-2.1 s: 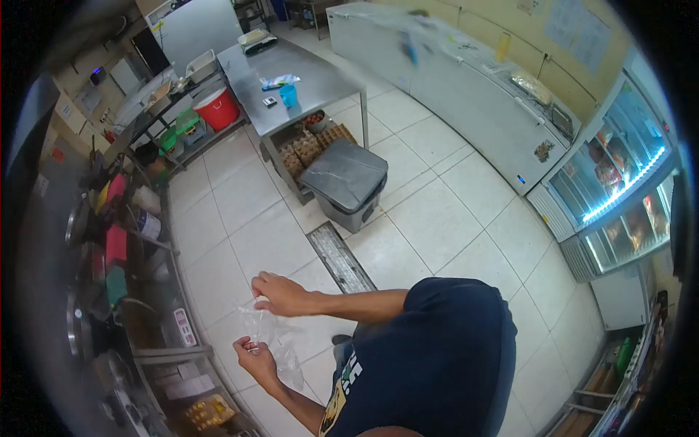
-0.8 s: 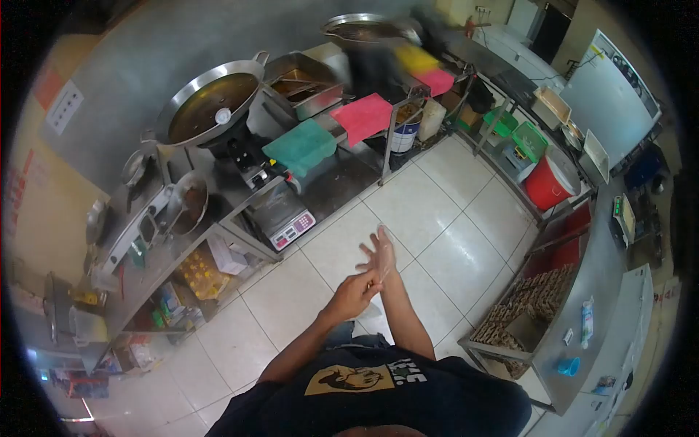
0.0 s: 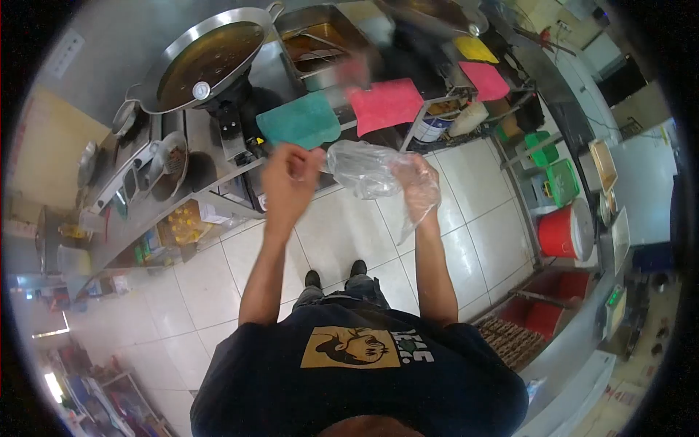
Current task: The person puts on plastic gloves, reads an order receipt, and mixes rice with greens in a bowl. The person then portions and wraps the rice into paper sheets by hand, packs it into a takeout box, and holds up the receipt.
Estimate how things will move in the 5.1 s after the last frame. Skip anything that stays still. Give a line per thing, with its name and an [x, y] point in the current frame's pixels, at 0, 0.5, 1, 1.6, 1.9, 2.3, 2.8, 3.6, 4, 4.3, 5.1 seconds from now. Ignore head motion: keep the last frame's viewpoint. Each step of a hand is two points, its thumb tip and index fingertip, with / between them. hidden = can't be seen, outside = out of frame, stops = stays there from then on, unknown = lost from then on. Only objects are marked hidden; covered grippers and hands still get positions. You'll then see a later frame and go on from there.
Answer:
left hand: [326, 161]/[313, 154] [302, 177]/[295, 194] [235, 233]/[221, 227] [156, 379]/[160, 379] [145, 384]/[143, 379] [149, 414]/[146, 408] outside/[145, 429] [85, 383]/[89, 380] [69, 370]/[71, 366] [59, 351]/[61, 347] [52, 349]/[52, 349]
right hand: [394, 165]/[396, 164] [314, 195]/[313, 189] [262, 203]/[260, 197] [156, 363]/[158, 359] [147, 386]/[148, 381] [142, 411]/[141, 408] [137, 431]/[137, 429] [87, 386]/[89, 385] [72, 359]/[74, 358] [60, 347]/[61, 346] [53, 350]/[55, 351]

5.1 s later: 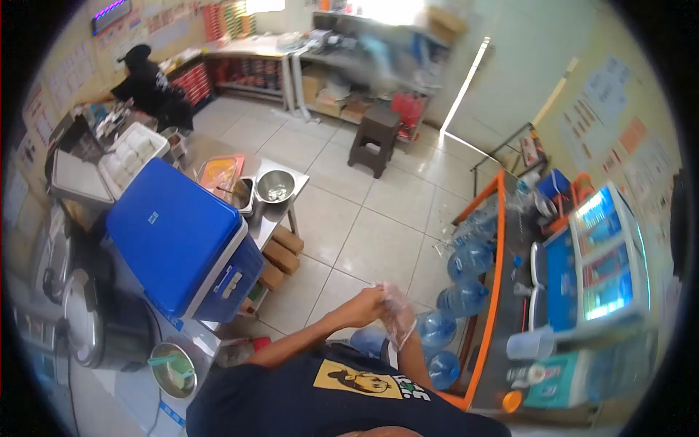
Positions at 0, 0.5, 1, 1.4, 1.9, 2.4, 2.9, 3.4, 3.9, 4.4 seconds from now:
left hand: [392, 310]/[395, 299] [385, 147]/[372, 121] [284, 113]/[279, 117] [247, 94]/[245, 99] [208, 89]/[207, 94] [176, 121]/[174, 130] [164, 106]/[160, 110] [189, 158]/[192, 160] [185, 156]/[188, 160] [145, 47]/[141, 49]
right hand: [390, 290]/[382, 289] [364, 143]/[358, 147] [285, 96]/[283, 108] [252, 76]/[249, 88] [217, 68]/[213, 82] [187, 87]/[187, 98] [164, 107]/[164, 113] [143, 46]/[143, 41] [130, 55]/[128, 59] [138, 62]/[136, 65]

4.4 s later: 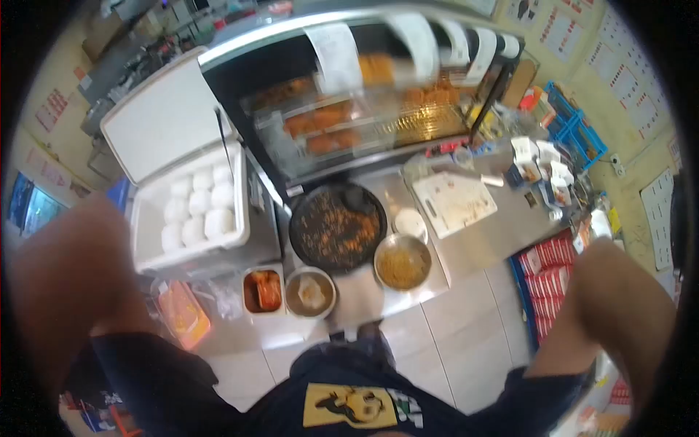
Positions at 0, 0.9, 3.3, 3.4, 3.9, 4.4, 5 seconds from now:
left hand: [229, 421]/[226, 388] [566, 436]/[576, 423] [400, 349]/[394, 352] [403, 352]/[397, 356] [447, 342]/[441, 340] [570, 342]/[561, 343] [557, 283]/[551, 283]
right hand: [562, 279]/[560, 267] [538, 335]/[531, 331] [501, 321]/[498, 322] [500, 323]/[499, 323] [518, 391]/[514, 392] [575, 386]/[571, 385] [552, 387]/[551, 389]

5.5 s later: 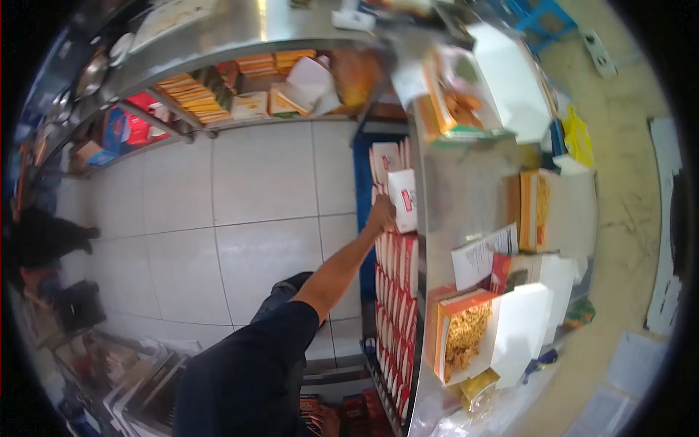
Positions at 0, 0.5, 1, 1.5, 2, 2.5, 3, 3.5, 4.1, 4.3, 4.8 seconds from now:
red and white takeout box: [403, 201] [221, 338] [100, 402] [30, 314] hidden hidden hidden hidden hidden hidden hidden
left hand: [391, 214]/[389, 211] [222, 337]/[218, 327] [107, 408]/[91, 397] [34, 319]/[29, 306] unknown
right hand: [321, 403]/[318, 407] [218, 369]/[235, 347] [105, 413]/[95, 387] unknown

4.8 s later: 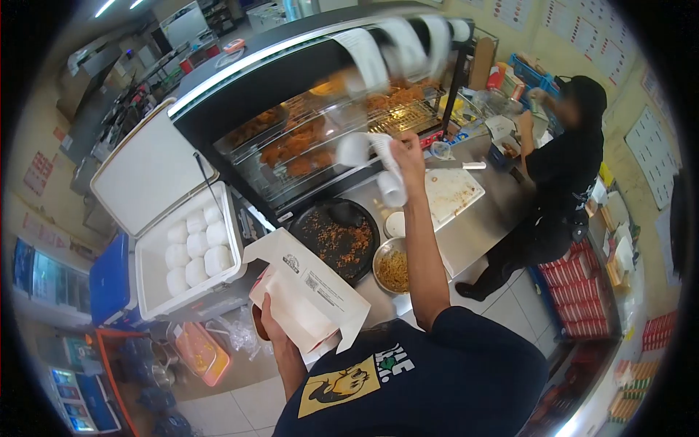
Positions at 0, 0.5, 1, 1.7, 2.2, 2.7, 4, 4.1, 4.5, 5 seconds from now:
red and white takeout box: [304, 296] [361, 274] [354, 271] [326, 287] [271, 301] [182, 367] [211, 388] [213, 390] [217, 399] [217, 399]
long paper order receipt: [379, 162] [426, 209] [400, 213] [390, 217] [358, 211] [205, 122] [254, 379] [257, 383] [276, 387] [275, 396]
left hand: [266, 295]/[279, 279] [278, 286]/[289, 274] [274, 283]/[289, 271] [262, 290]/[277, 277] [258, 301]/[268, 287] [231, 330]/[244, 314] [243, 381]/[243, 382] [241, 380]/[240, 383] [237, 383]/[244, 388] [237, 386]/[246, 387]
right hand: [393, 144]/[394, 140] [435, 199]/[428, 184] [409, 212]/[401, 190] [400, 217]/[393, 194] [368, 211]/[373, 182] [222, 119]/[215, 92] [260, 381]/[264, 343] [264, 385]/[269, 347] [281, 390]/[290, 350] [280, 399]/[287, 358]

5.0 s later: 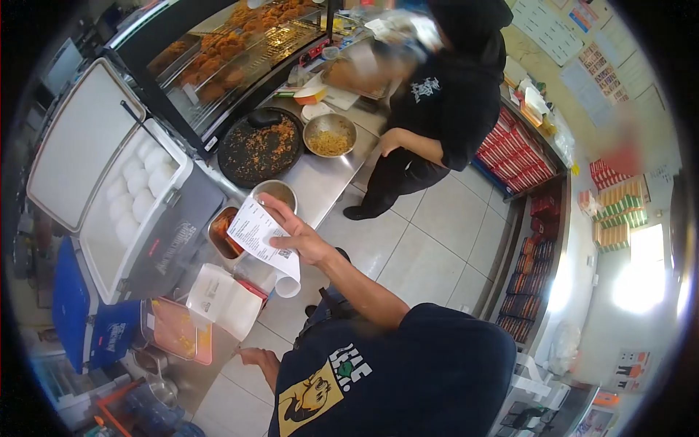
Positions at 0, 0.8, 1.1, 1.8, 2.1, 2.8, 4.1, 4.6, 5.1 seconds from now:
long paper order receipt: [265, 243] [211, 275] [204, 236] [191, 251] [198, 263] [201, 277] [198, 273] [202, 274] [206, 275]
left hand: [232, 341]/[242, 341] [169, 258]/[182, 232] [158, 208]/[174, 182] [123, 228]/[128, 206] [127, 235]/[130, 216] [130, 247]/[139, 232] [124, 246]/[135, 230] [125, 243]/[134, 229] [130, 244]/[138, 230]
right hand: [273, 246]/[261, 196] [255, 301]/[245, 294] [263, 284]/[255, 280] [248, 274]/[243, 279] [254, 285]/[248, 288] [257, 295]/[250, 297] [252, 294]/[245, 294] [256, 296]/[247, 296] [261, 295]/[255, 297]

